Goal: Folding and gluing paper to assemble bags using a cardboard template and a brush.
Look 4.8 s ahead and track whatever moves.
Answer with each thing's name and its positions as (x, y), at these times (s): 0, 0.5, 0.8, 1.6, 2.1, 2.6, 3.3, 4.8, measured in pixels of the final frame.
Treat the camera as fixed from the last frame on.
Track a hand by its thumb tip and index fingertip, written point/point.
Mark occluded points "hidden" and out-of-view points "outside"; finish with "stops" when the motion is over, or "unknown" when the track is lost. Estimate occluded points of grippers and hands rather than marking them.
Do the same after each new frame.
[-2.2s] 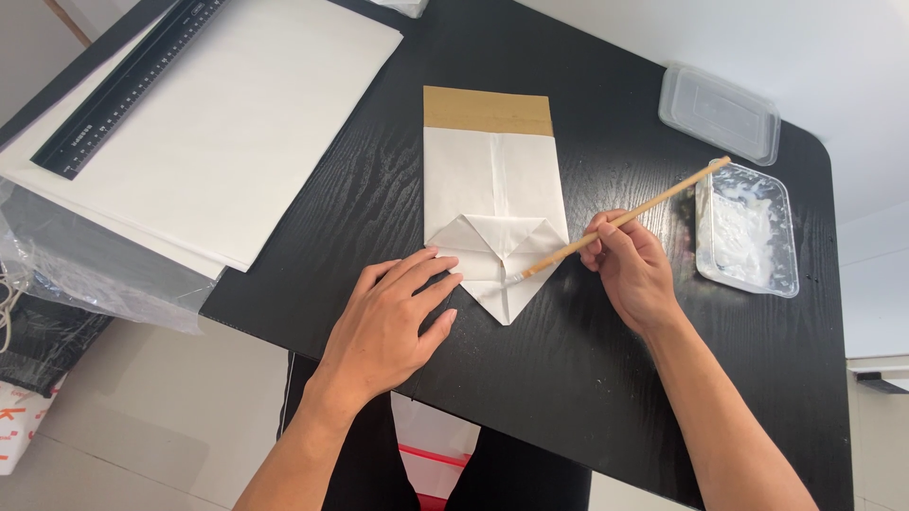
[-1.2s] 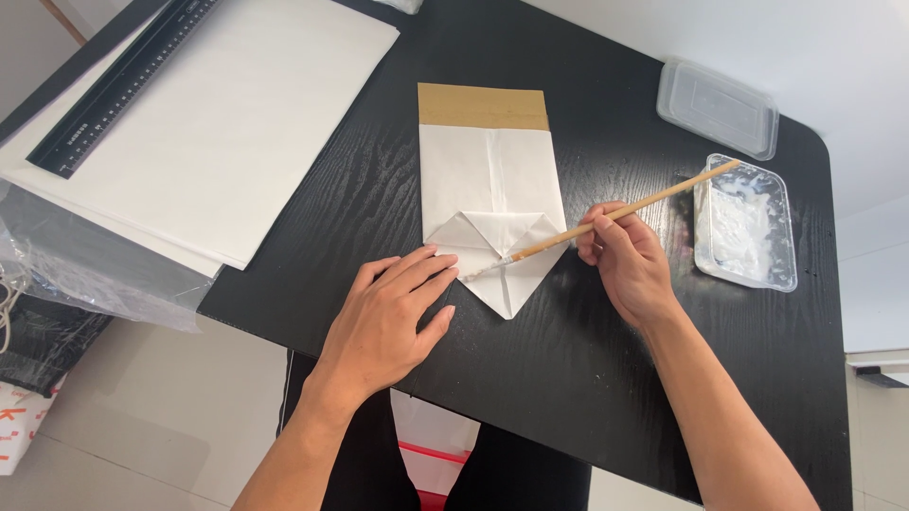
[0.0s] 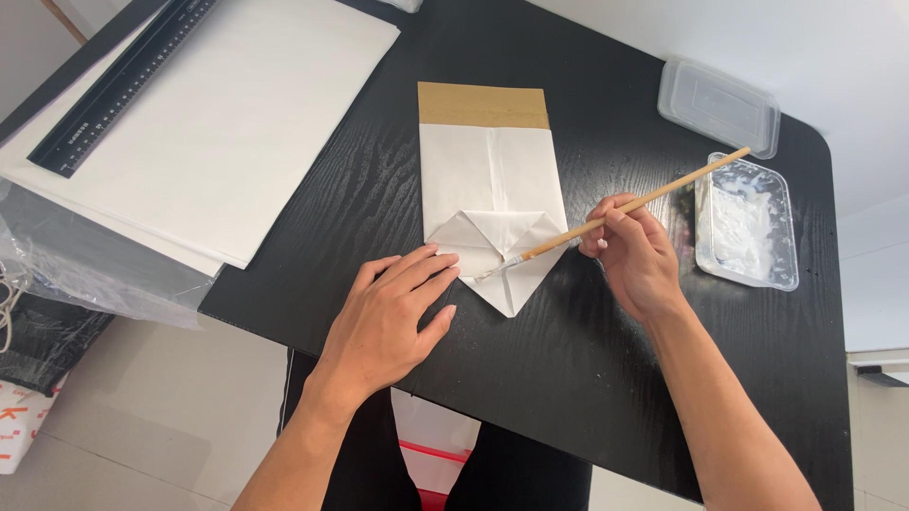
long wooden glue brush: (612, 216) (608, 218) (612, 219) (611, 214) (606, 215) (609, 220) (743, 299) (713, 345)
right hand: (611, 211)/(596, 212) (602, 216)/(588, 217) (606, 218)/(593, 222) (608, 214)/(592, 213) (604, 213)/(586, 214) (605, 217)/(590, 222) (711, 294)/(696, 286) (675, 339)/(662, 333)

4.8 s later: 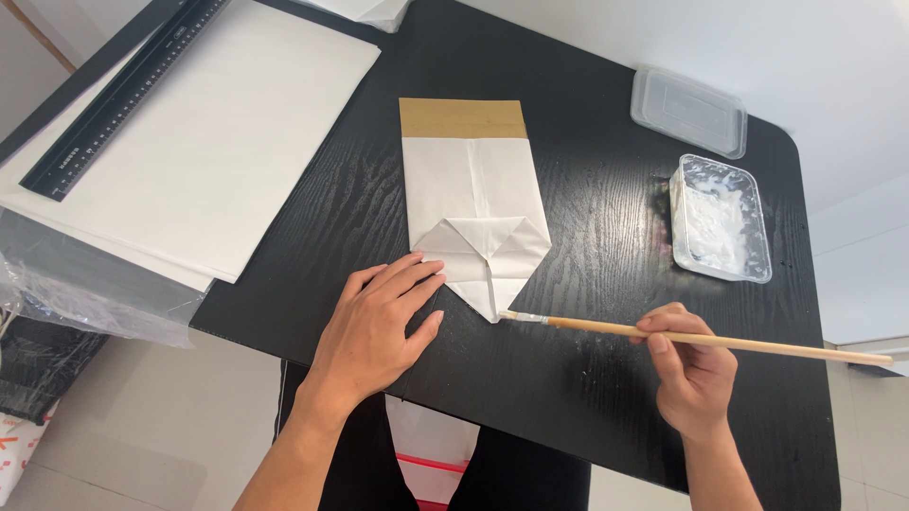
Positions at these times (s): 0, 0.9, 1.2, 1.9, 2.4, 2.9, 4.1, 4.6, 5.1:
white paper bag on brown cardboard template: (472, 203) (472, 203) (471, 203) (474, 204) (473, 205) (468, 226) (473, 288) (474, 279) (473, 277)
long wooden glue brush: (692, 338) (693, 345) (692, 345) (690, 344) (745, 332) (802, 318) (782, 322) stops
left hand: (438, 311)/(444, 277) (437, 311)/(445, 277) (437, 310)/(445, 277) (438, 311)/(444, 277) (441, 313)/(448, 275) (474, 402)/(457, 306) (478, 419)/(449, 355) (474, 384)/(442, 338) (468, 345)/(440, 330)
right hand: (656, 334)/(644, 329) (656, 339)/(644, 332) (654, 339)/(641, 334) (652, 338)/(637, 333) (715, 321)/(703, 306) (788, 313)/(784, 287) (735, 400)/(765, 374) (675, 409)/(707, 370) (462, 448)/(453, 402)

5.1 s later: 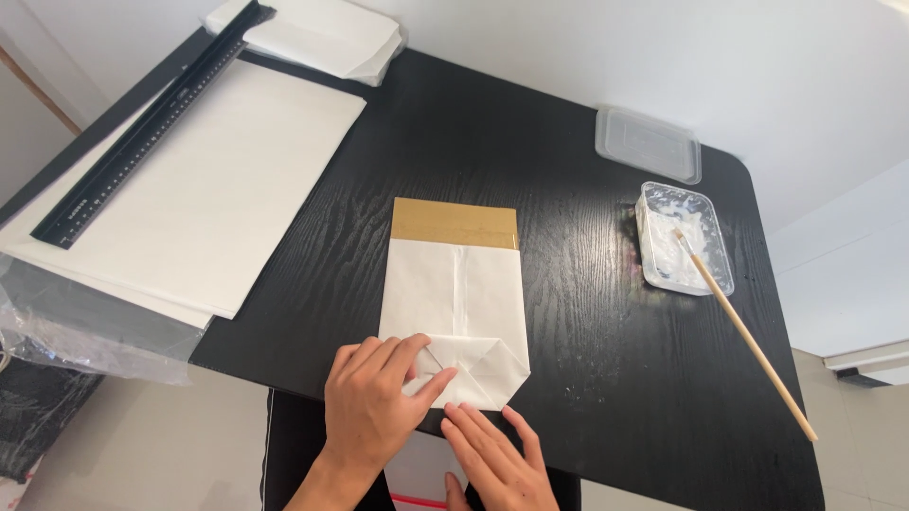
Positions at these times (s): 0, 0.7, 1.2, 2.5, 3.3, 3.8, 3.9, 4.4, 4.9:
white paper bag on brown cardboard template: (454, 301) (439, 292) (431, 288) (430, 277) (435, 268) (433, 266) (433, 266) (431, 267) (424, 262)
left hand: (453, 366)/(426, 353) (460, 350)/(422, 340) (460, 346)/(425, 331) (456, 343)/(447, 308) (451, 331)/(442, 300) (448, 359)/(442, 299) (449, 370)/(439, 300) (454, 330)/(442, 300) (451, 345)/(452, 336)
right hand: (451, 467)/(441, 422) (435, 458)/(476, 375) (481, 367)/(483, 311) (464, 335)/(461, 268) (456, 333)/(454, 287) (453, 328)/(456, 287) (453, 328)/(456, 287) (459, 328)/(460, 303) (472, 332)/(478, 330)

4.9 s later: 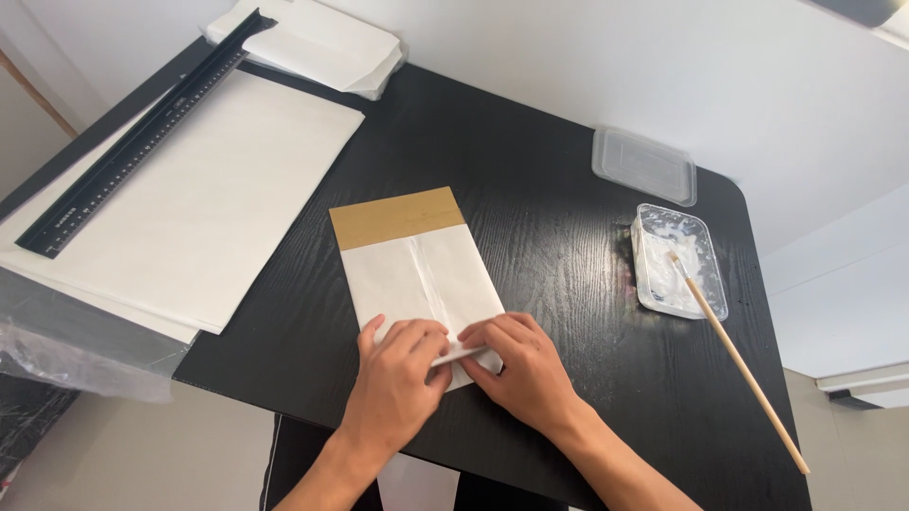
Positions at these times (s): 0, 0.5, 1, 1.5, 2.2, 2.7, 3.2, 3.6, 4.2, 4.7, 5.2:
white paper bag on brown cardboard template: (419, 281) (431, 344) (457, 385) (450, 384) (448, 351) (425, 295) (426, 294) (429, 292) (433, 285) stops
long wooden glue brush: (736, 358) (736, 358) (736, 358) (736, 358) (736, 358) (736, 358) (736, 358) (736, 358) (789, 284) (807, 283) (804, 290)
left hand: (444, 366)/(445, 358) (433, 496)/(430, 448) (439, 492)/(439, 489) (429, 472)/(436, 481) (441, 473)/(420, 431) (418, 373)/(422, 364) (410, 352)/(428, 333) (420, 361)/(434, 343) (449, 390)/(448, 348) stops
right hand: (465, 354)/(471, 352) (458, 493)/(464, 441) (528, 480)/(511, 475) (533, 454)/(508, 472) (515, 446)/(522, 422) (495, 401)/(506, 351) (508, 404)/(515, 364) (708, 394)/(753, 379) (797, 279)/(786, 282) (858, 287)/(840, 289) (883, 308)/(842, 315)

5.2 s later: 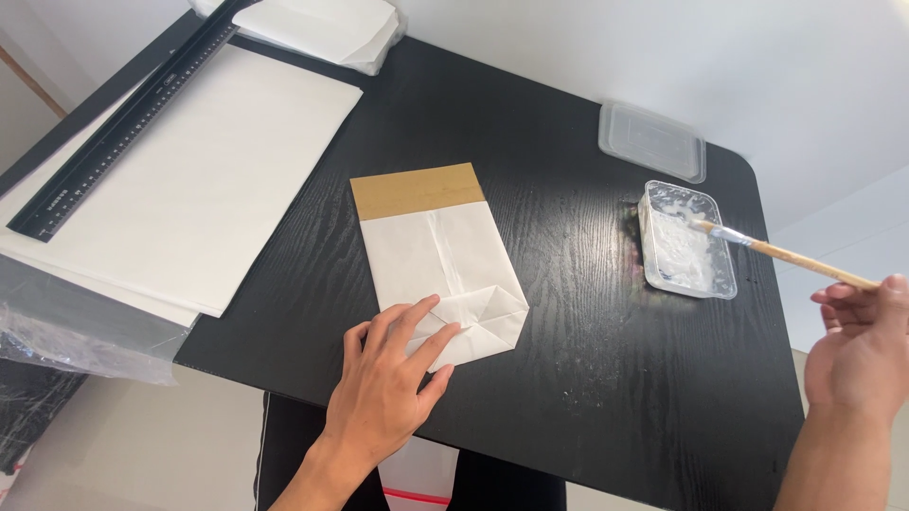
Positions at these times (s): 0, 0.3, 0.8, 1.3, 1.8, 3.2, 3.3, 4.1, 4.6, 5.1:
long wooden glue brush: (817, 265) (783, 296) (712, 321) (685, 326) (655, 331) (613, 332) (613, 333) (616, 333) (623, 335) (750, 310)
left hand: (447, 367)/(455, 329) (444, 368)/(456, 342) (445, 368)/(457, 344) (446, 368)/(458, 345) (444, 365)/(456, 345) (447, 366)/(452, 331) (447, 366)/(452, 330) (446, 366)/(450, 332) (446, 364)/(452, 331) (466, 331)/(458, 264)
right hand: (897, 283)/(854, 291) (823, 294)/(808, 302) (737, 313)/(727, 318) (706, 318)/(699, 323) (679, 322)/(673, 328) (632, 326)/(629, 326) (630, 328)/(627, 330) (640, 327)/(635, 331) (645, 329)/(642, 331) (809, 330)/(801, 332)

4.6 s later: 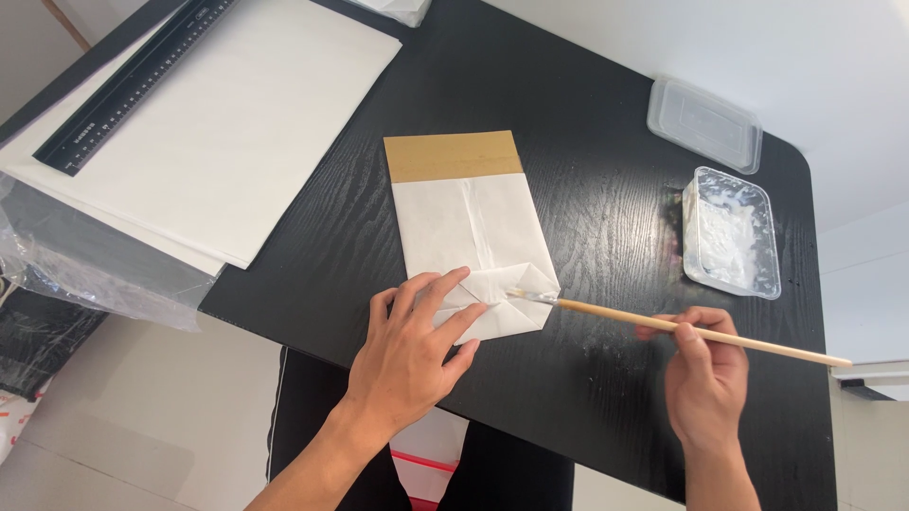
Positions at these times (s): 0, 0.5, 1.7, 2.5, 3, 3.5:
white paper bag on brown cardboard template: (467, 233) (470, 230) (476, 259) (474, 302) (472, 322) (469, 320)
long wooden glue brush: (679, 329) (818, 316) (803, 345) (811, 344) stops
left hand: (474, 340)/(483, 307) (495, 308)/(494, 238) (479, 339)/(495, 320) (469, 378)/(469, 390) (475, 398)/(468, 411) (468, 404)/(459, 411)
right hand: (685, 324)/(680, 326) (863, 342)/(853, 343) (768, 343)/(778, 319) unknown

